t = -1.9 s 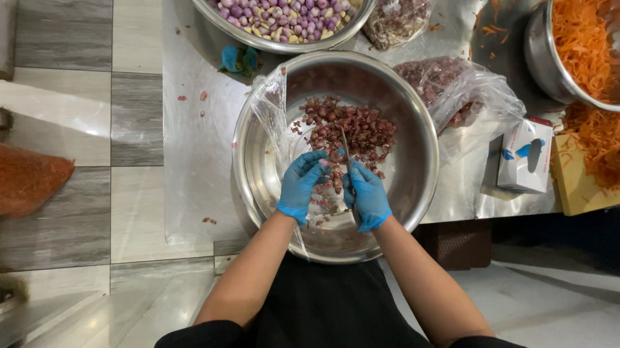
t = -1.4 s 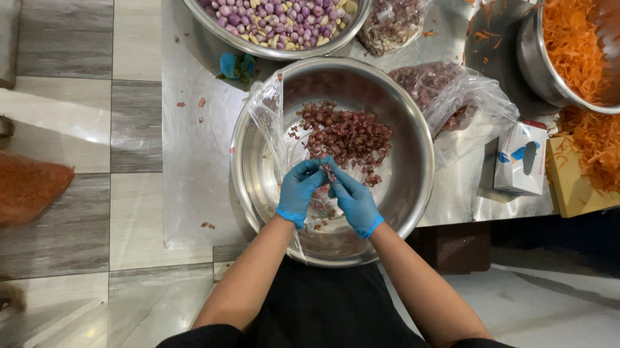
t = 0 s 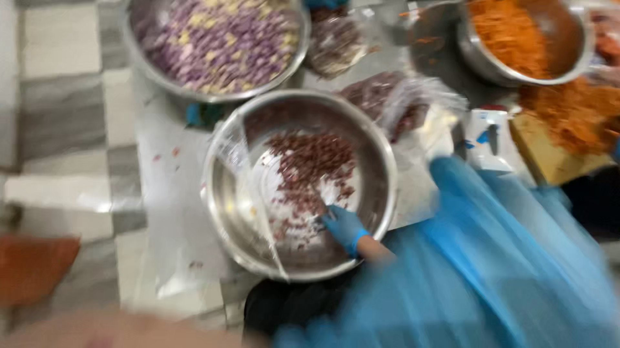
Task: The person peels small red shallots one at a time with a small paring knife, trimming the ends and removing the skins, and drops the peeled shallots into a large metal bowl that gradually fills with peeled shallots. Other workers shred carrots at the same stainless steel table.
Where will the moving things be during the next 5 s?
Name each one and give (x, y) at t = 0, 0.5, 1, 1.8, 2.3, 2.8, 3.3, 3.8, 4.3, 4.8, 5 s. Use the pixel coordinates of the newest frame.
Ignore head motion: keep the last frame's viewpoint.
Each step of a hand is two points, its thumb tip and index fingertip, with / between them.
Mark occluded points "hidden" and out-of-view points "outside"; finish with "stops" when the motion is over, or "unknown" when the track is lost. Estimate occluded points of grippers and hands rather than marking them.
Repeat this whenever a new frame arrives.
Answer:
small paring knife: (321, 201) (328, 199) (360, 187) (357, 185) (357, 210) (358, 225) (340, 214) (341, 201) (329, 205) (347, 212) (358, 203)
small red shallot: hidden hidden hidden hidden (307, 205) (325, 217) (338, 219) (341, 209) (336, 215) (342, 218) (346, 213)
left hand: (399, 228)/(419, 186) (451, 297)/(462, 265) (298, 187)/(290, 160) (292, 173)/(283, 172) (312, 187)/(320, 193) (330, 212)/(344, 215) (335, 215)/(339, 214) (337, 211)/(338, 206) (335, 221)/(334, 215) (342, 223)/(342, 219) (341, 216)/(345, 205)
right hand: (321, 216)/(327, 210) (324, 208)/(326, 212) (359, 214)/(358, 201) (354, 211)/(355, 192) (349, 226)/(349, 220) (348, 235)/(350, 219) (344, 225)/(342, 214) (348, 215)/(346, 197) (339, 222)/(343, 206) (350, 218)/(348, 217) (365, 215)/(357, 222)

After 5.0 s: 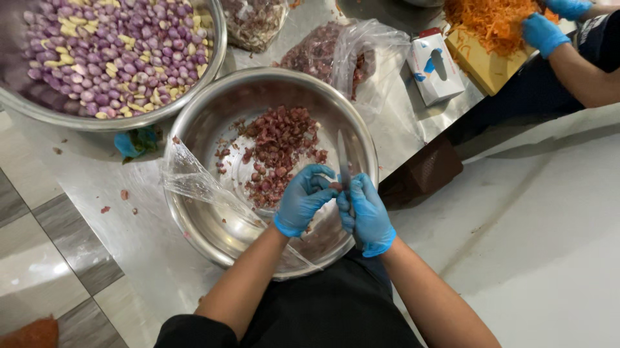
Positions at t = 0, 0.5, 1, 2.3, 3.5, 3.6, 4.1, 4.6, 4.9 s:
small paring knife: (345, 172) (351, 172) (347, 191) (333, 186) (334, 184) (341, 185) (346, 172) (343, 178) (364, 181)
left hand: (332, 191)/(332, 179) (335, 190)/(340, 174) (329, 191)/(334, 179) (333, 194)/(336, 179) (337, 194)/(336, 184) (336, 191)/(335, 181) (319, 177)/(323, 171) (330, 182)/(332, 171) (327, 187)/(332, 173)
right hand: (356, 182)/(350, 191) (365, 178)/(343, 182) (359, 204)/(356, 167) (352, 207)/(346, 173) (350, 206)/(343, 176) (349, 201)/(340, 175) (352, 194)/(346, 167) (354, 196)/(341, 177) (370, 184)/(352, 182)

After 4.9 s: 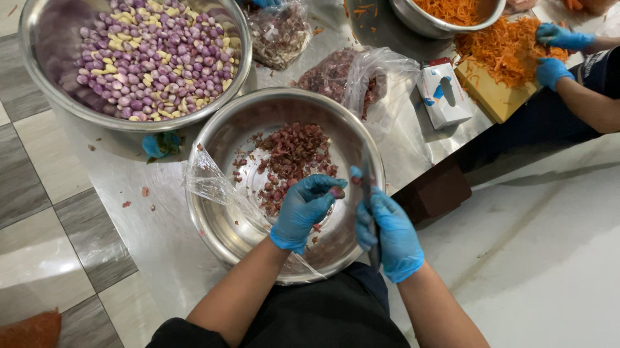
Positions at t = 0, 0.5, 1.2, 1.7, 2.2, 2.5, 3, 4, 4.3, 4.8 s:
small paring knife: (368, 193) (338, 194) (338, 197) (360, 194) (337, 198) (341, 197) (355, 202) (348, 196) (340, 213) (346, 201)
small red shallot: (337, 192) (342, 201) (344, 199) (343, 197) (345, 202) (348, 204) (352, 206) (340, 203) (342, 211) (337, 206)
left hand: (332, 197)/(338, 184) (336, 206)/(331, 193) (340, 208)/(338, 195) (339, 203)/(342, 189) (339, 206)/(342, 196) (340, 206)/(343, 202) (345, 210)/(350, 201) (342, 212)/(340, 197) (339, 218)/(339, 204) (338, 215)/(339, 200)
right hand: (373, 197)/(357, 194) (349, 216)/(346, 182) (350, 216)/(349, 183) (366, 207)/(360, 179) (352, 217)/(354, 180) (354, 216)/(354, 190) (360, 215)/(355, 201) (354, 197)/(346, 178) (358, 231)/(350, 193) (359, 221)/(350, 192)

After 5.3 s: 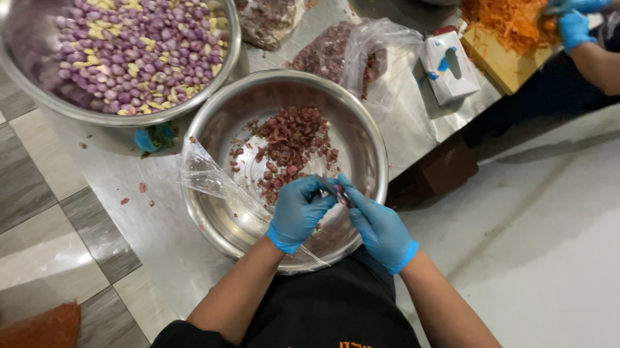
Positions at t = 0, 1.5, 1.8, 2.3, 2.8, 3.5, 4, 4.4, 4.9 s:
small paring knife: (336, 192) (358, 188) (360, 189) (376, 178) (354, 194) (319, 184) (318, 192) (320, 184) (319, 174)
small red shallot: hidden hidden hidden hidden hidden hidden hidden (278, 202) (321, 175)
left hand: (336, 198)/(338, 189) (336, 184)/(338, 179) (339, 191)/(347, 177) (337, 192)/(341, 179) (345, 196)/(346, 186) (294, 173)/(300, 177) (140, 172)/(148, 150) (286, 207)/(284, 191) (325, 183)/(319, 172)
right hand: (353, 213)/(348, 185) (370, 201)/(354, 182) (364, 209)/(366, 170) (378, 197)/(382, 160) (362, 210)/(357, 173) (335, 204)/(328, 190) (329, 195)/(314, 189) (328, 184)/(321, 195) (340, 179)/(322, 161)

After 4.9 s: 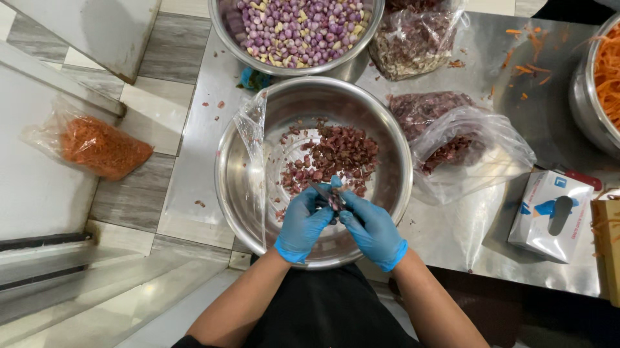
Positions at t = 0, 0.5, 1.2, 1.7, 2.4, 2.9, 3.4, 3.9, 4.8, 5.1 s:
small paring knife: (329, 197) (328, 201) (354, 192) (366, 180) (346, 194) (349, 196) (340, 192) (338, 198) (340, 198) (346, 203)
small red shallot: (333, 200) (332, 206) (349, 208) (354, 190) (346, 192) (337, 194) (338, 189) (338, 200) (335, 190) (336, 191)
left hand: (330, 209)/(334, 196) (326, 210)/(326, 203) (348, 214)/(351, 205) (351, 199)/(358, 184) (336, 195)/(344, 186) (331, 198)/(337, 187) (331, 195)/(341, 186) (331, 199)/(342, 186) (331, 195)/(338, 178) (332, 200)/(337, 186)
right hand: (343, 216)/(341, 190) (348, 223)/(339, 190) (363, 208)/(358, 209) (374, 191)/(374, 198) (357, 218)/(353, 185) (355, 209)/(347, 183) (355, 216)/(349, 183) (349, 217)/(345, 192) (358, 223)/(350, 187) (363, 222)/(356, 181)

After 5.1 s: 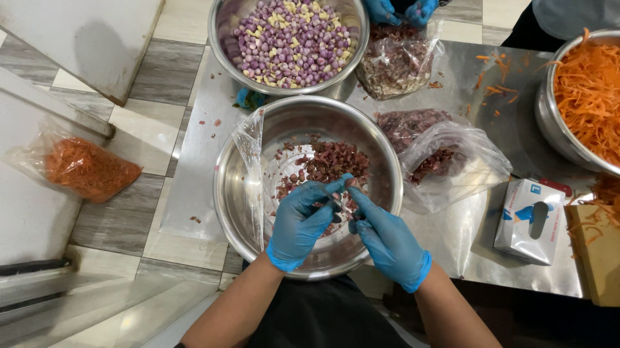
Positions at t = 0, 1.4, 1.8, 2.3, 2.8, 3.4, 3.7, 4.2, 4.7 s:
small paring knife: (345, 210) (338, 195) (345, 196) (338, 202) (345, 202) stops
small red shallot: (335, 199) (326, 191) (323, 198) (341, 209) (344, 204) (341, 194) (343, 200) (338, 196) (336, 195)
left hand: (332, 208)/(337, 194) (321, 197)/(323, 188) (325, 199)/(328, 195) (335, 209)/(335, 201) (336, 204)/(337, 197) (334, 203)/(336, 194) (336, 206)/(338, 194) (331, 201)/(335, 191) (333, 201)/(331, 189)
right hand: (361, 227)/(353, 189) (351, 216)/(339, 194) (355, 216)/(344, 192) (352, 226)/(348, 198) (357, 224)/(355, 197) (352, 227)/(348, 194) (353, 222)/(349, 194) (347, 226)/(347, 190) (350, 221)/(348, 194)

